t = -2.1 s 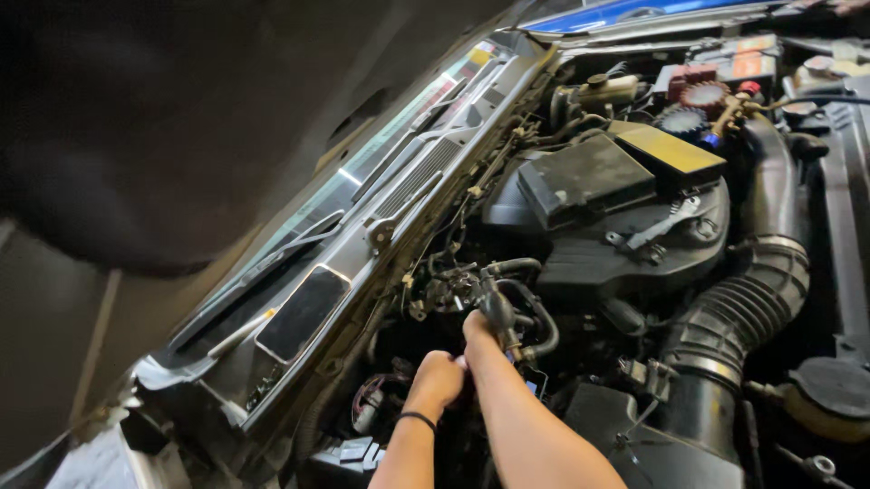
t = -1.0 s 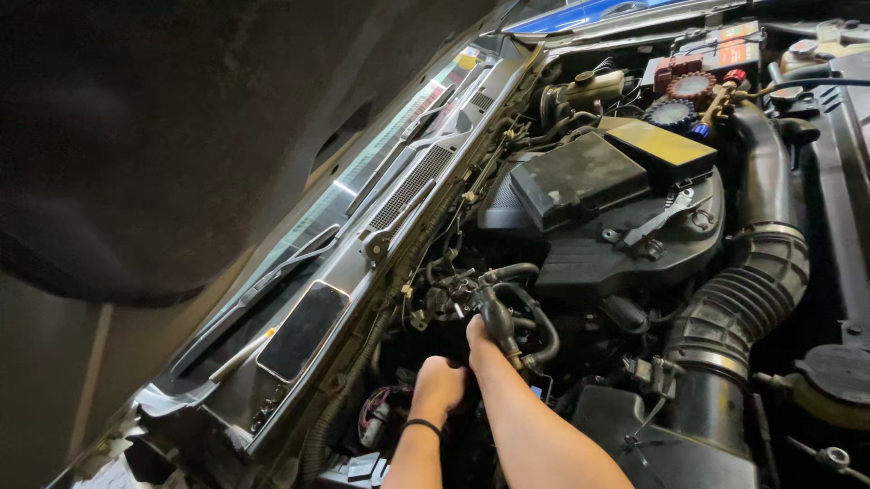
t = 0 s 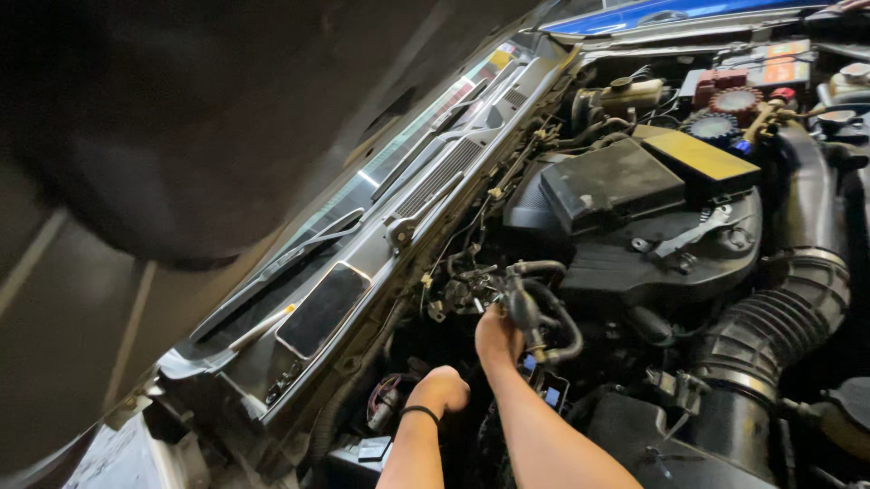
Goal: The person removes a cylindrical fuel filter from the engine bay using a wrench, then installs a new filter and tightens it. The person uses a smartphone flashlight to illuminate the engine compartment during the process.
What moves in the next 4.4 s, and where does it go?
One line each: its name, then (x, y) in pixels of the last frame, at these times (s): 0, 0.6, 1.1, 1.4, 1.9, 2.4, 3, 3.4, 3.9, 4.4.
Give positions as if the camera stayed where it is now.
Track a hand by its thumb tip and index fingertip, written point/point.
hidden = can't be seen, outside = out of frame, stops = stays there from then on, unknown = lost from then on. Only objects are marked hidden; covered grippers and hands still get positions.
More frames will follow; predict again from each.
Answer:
socket wrench: hidden hidden (446, 367) (434, 349) (556, 231) (567, 285) (383, 203) (380, 207) (377, 211) hidden
left hand: (463, 403)/(459, 397) (469, 391)/(466, 393) (443, 383)/(440, 391) (432, 365)/(427, 384) (423, 302)/(422, 315) (469, 322)/(464, 323) (492, 333)/(485, 326) (492, 337)/(485, 332) (489, 333)/(483, 329) (468, 325)/(460, 323)
right hand: (495, 308)/(497, 305) (417, 295)/(420, 287) (401, 261)/(397, 254) (448, 343)/(418, 334) (563, 249)/(582, 232) (558, 297)/(571, 303) (378, 223)/(377, 232) (365, 217)/(369, 214) (370, 242)/(368, 235) (436, 279)/(445, 266)

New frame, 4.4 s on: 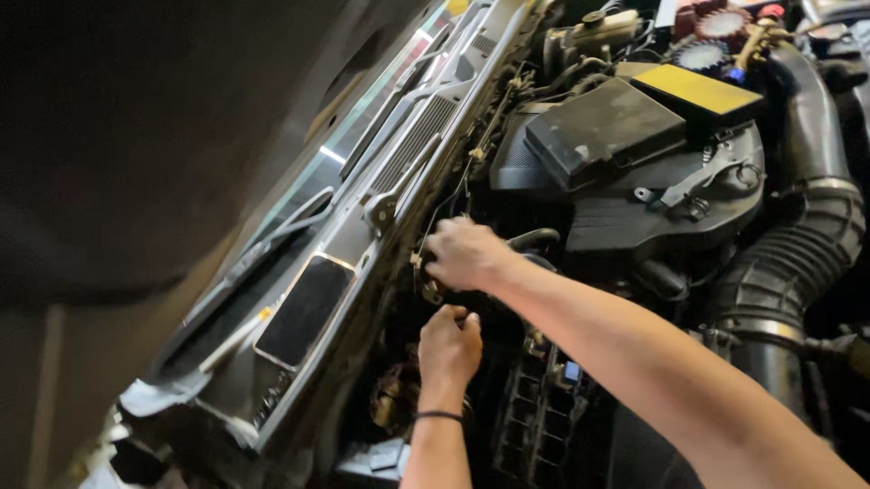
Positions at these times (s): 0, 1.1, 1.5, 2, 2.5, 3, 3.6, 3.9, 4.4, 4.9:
black fuel hose with primer bulb: hidden (524, 281) (519, 279) (520, 283) (513, 286) (518, 283) (519, 286) (521, 286) (553, 306) (553, 306)
left hand: (475, 313)/(465, 311) (490, 296)/(483, 296) (505, 303)/(497, 272) (512, 311)/(507, 287) (508, 303)/(511, 310) (511, 302)/(507, 291) (513, 287)/(506, 287) (516, 289)/(516, 287) (449, 288)/(457, 291) (438, 288)/(438, 287)
right hand: (431, 268)/(438, 251) (500, 273)/(498, 268) (515, 277)/(516, 278) (498, 275)/(508, 271) (481, 272)/(505, 269) (510, 268)/(512, 262) (495, 278)/(508, 263) (500, 278)/(505, 261) (481, 263)/(495, 265) (476, 252)/(482, 253)

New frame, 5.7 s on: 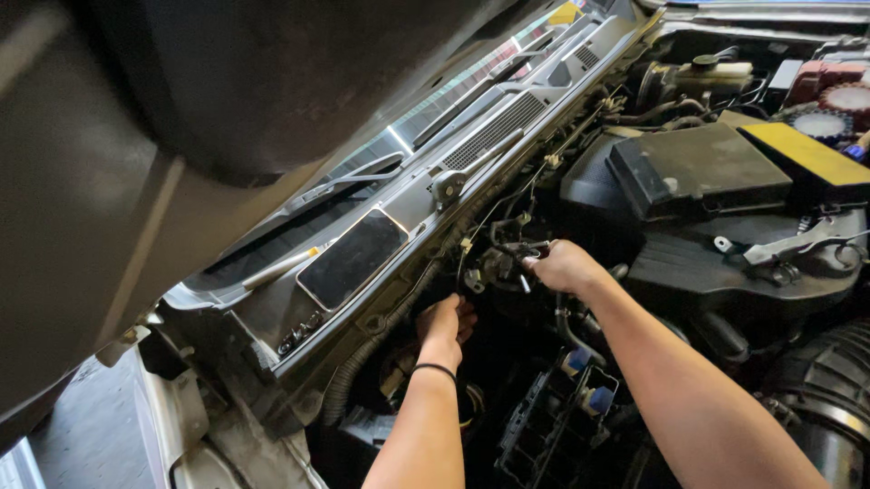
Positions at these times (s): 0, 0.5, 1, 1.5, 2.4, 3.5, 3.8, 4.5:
cylindrical fuel filter with metal ports: (508, 265) (504, 271) (502, 269) (504, 270) (529, 199) (562, 231) (620, 233) (667, 237)
left hand: (458, 295)/(463, 298) (466, 291)/(470, 295) (467, 293)/(472, 295) (505, 297)/(503, 293) (524, 246)/(509, 201) (600, 289)/(534, 232) (632, 317)/(571, 203) (504, 319)/(504, 323)
right hand: (523, 260)/(537, 266) (530, 254)/(531, 273) (538, 262)/(535, 271) (538, 256)/(532, 269) (572, 156)/(567, 164) (598, 256)/(592, 176) (597, 285)/(625, 207) (639, 234)/(663, 208)

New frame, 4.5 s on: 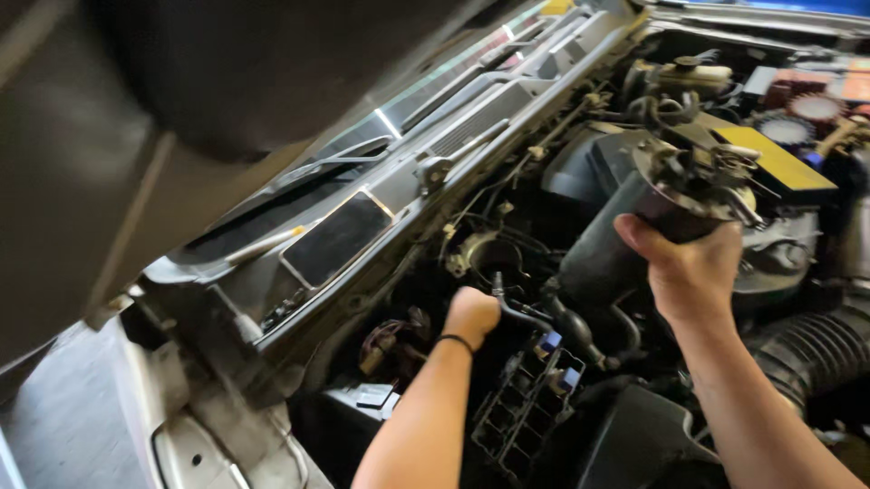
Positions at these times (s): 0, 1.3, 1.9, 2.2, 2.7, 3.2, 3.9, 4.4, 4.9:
cylindrical fuel filter with metal ports: (647, 224) (623, 240) (619, 240) (623, 242) (626, 238) (621, 237) (629, 237) (616, 241) (616, 240)
black fuel hose with primer bulb: (574, 330) (574, 330) (574, 330) (574, 330) (574, 330) (587, 342) (618, 340) stops
left hand: (492, 306)/(491, 311) (489, 307)/(489, 290) (500, 298)/(493, 303) (493, 309)/(488, 310) (499, 303)/(494, 299) (534, 324)/(525, 301) (522, 355)/(538, 341) (487, 291)/(491, 318) (479, 304)/(485, 318)
right hand: (621, 221)/(645, 198) (592, 248)/(616, 218) (591, 249)/(616, 217) (594, 247)/(619, 212) (599, 245)/(620, 213) (584, 251)/(616, 209) (600, 254)/(623, 204) (586, 255)/(629, 200) (588, 252)/(633, 199)

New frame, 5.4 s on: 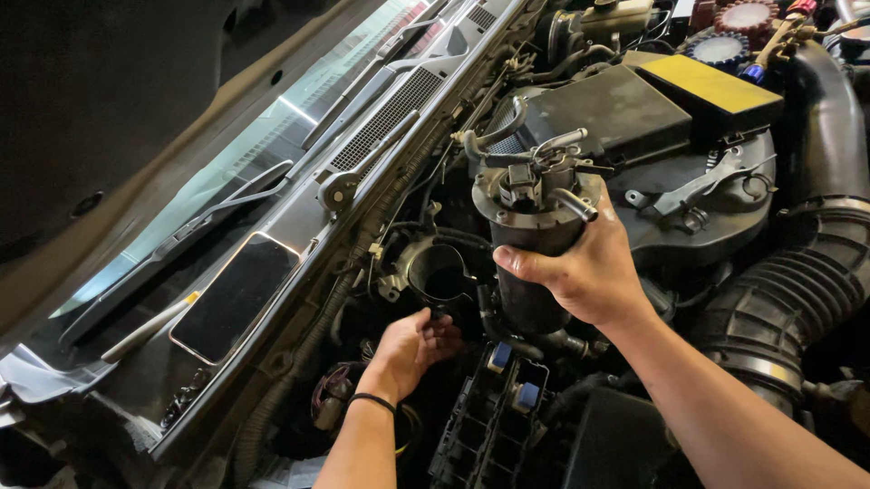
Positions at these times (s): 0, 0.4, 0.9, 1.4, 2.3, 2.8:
left hand: (425, 308)/(446, 322) (427, 308)/(444, 321) (466, 300)/(444, 311) (469, 308)/(446, 321) (453, 314)/(440, 334) (439, 323)/(437, 324)
right hand: (503, 256)/(546, 187) (505, 257)/(543, 186) (500, 263)/(538, 189) (501, 266)/(541, 194) (490, 284)/(527, 207) (499, 278)/(532, 202)

